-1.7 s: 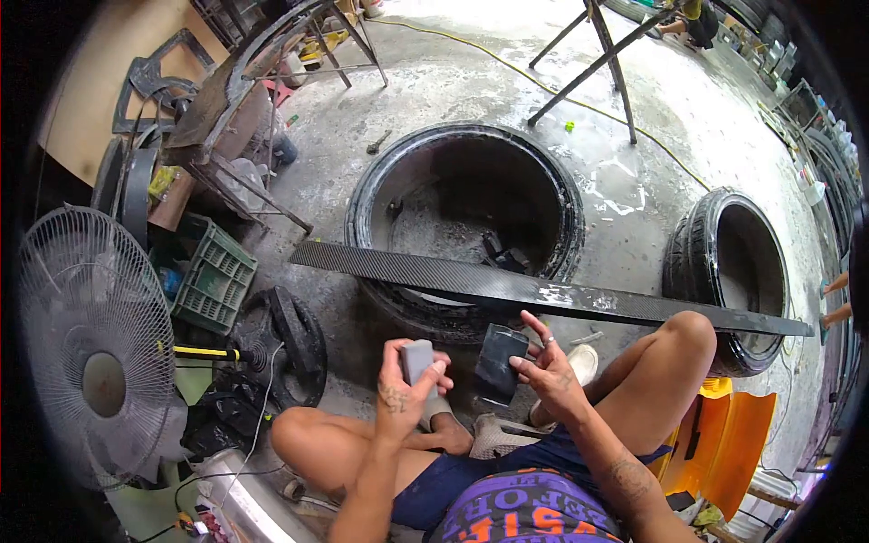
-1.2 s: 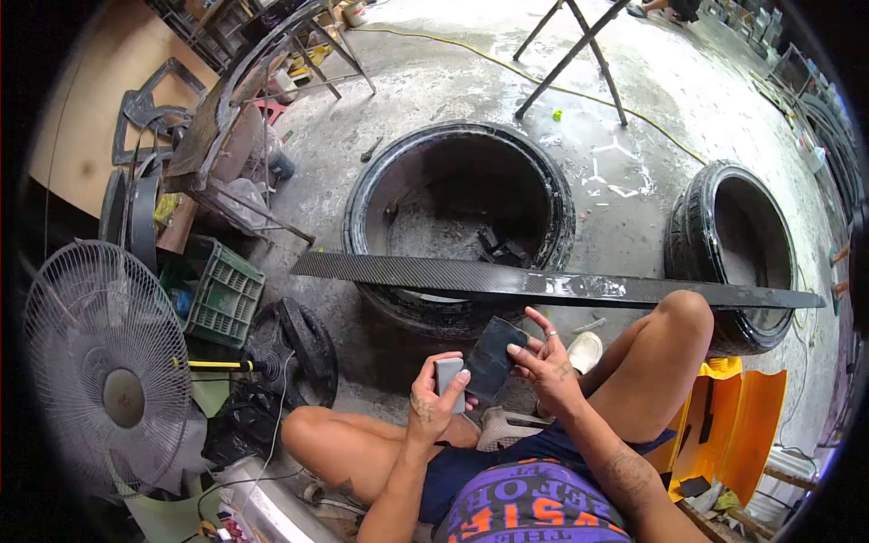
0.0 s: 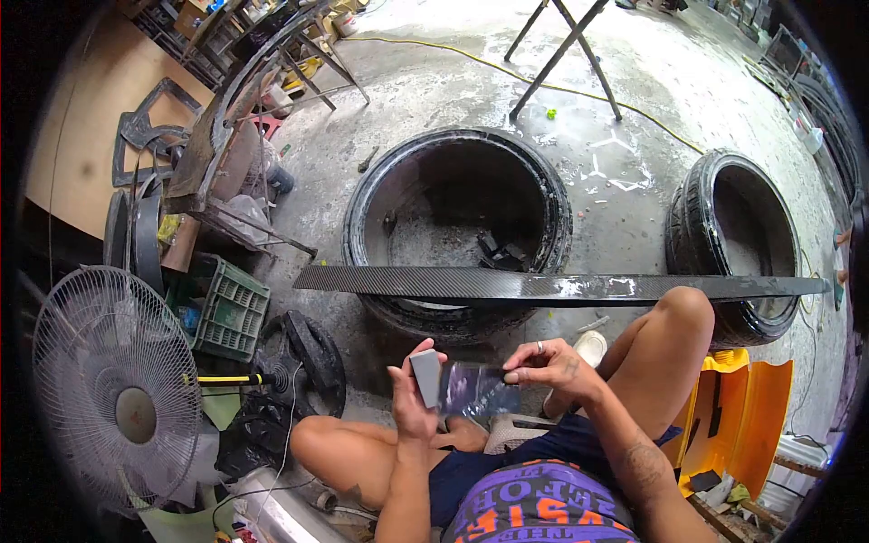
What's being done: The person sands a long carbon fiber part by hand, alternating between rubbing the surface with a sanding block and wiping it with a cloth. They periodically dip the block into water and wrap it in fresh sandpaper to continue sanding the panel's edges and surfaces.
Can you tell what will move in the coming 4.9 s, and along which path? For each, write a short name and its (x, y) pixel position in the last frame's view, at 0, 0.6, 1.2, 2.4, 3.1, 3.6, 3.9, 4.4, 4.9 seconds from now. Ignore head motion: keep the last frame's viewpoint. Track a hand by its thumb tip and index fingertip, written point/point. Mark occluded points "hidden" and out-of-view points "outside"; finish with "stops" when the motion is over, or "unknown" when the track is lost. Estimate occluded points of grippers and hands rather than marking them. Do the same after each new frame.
gray sanding block: (426, 376) (480, 388) (477, 363) (481, 366) (471, 370) (455, 355) (451, 347) (424, 325) (530, 273)
black sandpaper sheet: (479, 390) (488, 395) (493, 392) (491, 388) (480, 387) (466, 367) (460, 359) (432, 342) (529, 299)
left hand: (393, 367)/(427, 342) (497, 393)/(498, 361) (466, 365)/(475, 339) (458, 364)/(483, 341) (450, 361)/(468, 339) (439, 355)/(452, 339) (439, 349)/(447, 326) (427, 329)/(421, 312) (529, 274)/(531, 258)
right hand: (512, 373)/(505, 366) (495, 388)/(493, 368) (506, 358)/(512, 356) (499, 347)/(507, 345) (486, 344)/(494, 339) (463, 392)/(478, 357) (479, 382)/(492, 340) (716, 385)/(712, 392) (681, 420)/(678, 418)

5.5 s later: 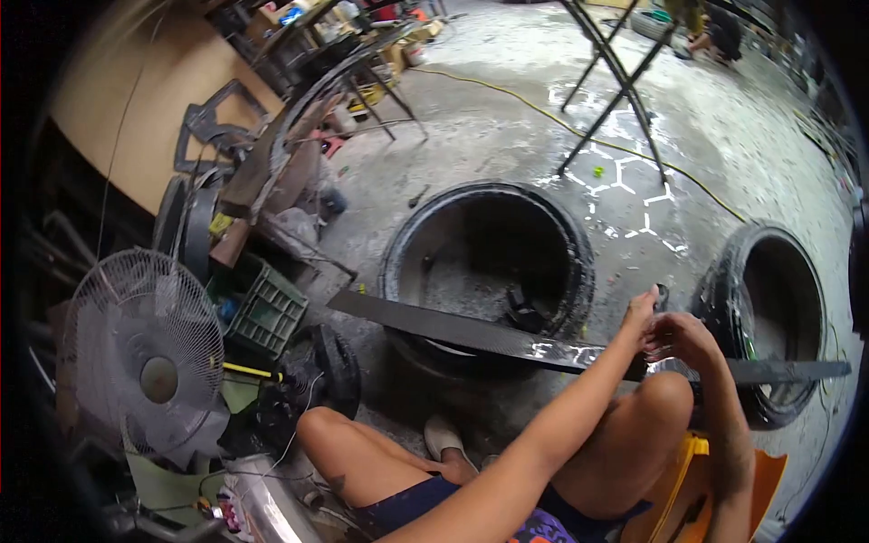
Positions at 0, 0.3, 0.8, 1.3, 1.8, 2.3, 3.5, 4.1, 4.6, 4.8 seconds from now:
gray sanding block: (660, 296) (569, 262) (387, 247) (414, 330) (399, 320) (431, 329) hidden hidden hidden (450, 331)
black sandpaper sheet: (660, 301) (568, 275) (386, 250) (412, 334) (398, 323) (431, 331) hidden hidden hidden (448, 334)
long carbon fiber panel: (557, 354) (557, 354) (561, 370) (547, 362) (538, 354) stops
left hand: (653, 283)/(660, 298) (571, 242)/(573, 246) (397, 250)/(391, 241) (419, 333)/(407, 319) (405, 324)/(393, 308) (427, 332)/(420, 319) (462, 347)/(460, 336) (464, 350)/(464, 338) (457, 346)/(460, 334) (451, 341)/(454, 330)
right hand: (672, 311)/(660, 328) (589, 301)/(595, 299) (527, 377)/(538, 336) (517, 380)/(528, 326) (503, 365)/(521, 333) stops

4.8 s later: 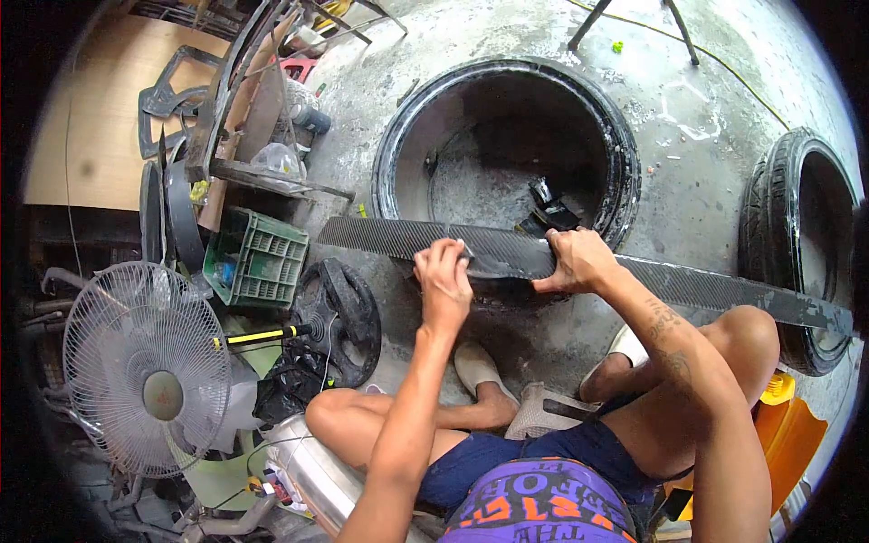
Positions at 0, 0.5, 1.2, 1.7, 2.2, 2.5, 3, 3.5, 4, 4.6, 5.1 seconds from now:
gray sanding block: (464, 254) hidden hidden (466, 252) hidden hidden hidden (452, 254) (503, 271) (466, 262) (438, 256)
black sandpaper sheet: (463, 258) hidden hidden (466, 255) hidden hidden hidden (453, 256) (504, 274) (467, 265) (439, 258)
left hand: (468, 267)/(470, 252) (480, 271)/(479, 257) (484, 268)/(482, 256) (474, 260)/(472, 249) (481, 266)/(480, 258) (490, 269)/(487, 259) (498, 273)/(493, 260) (464, 261)/(460, 249) (493, 275)/(491, 264) (495, 275)/(490, 264) (454, 263)/(451, 254)

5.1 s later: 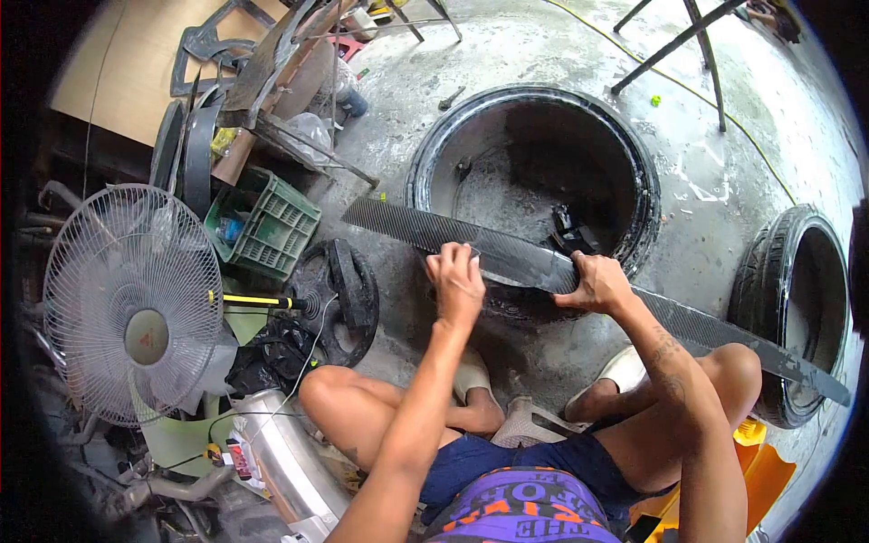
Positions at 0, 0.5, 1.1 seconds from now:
left hand: (486, 264)/(485, 255) (516, 276)/(514, 270) (453, 250)/(451, 246)

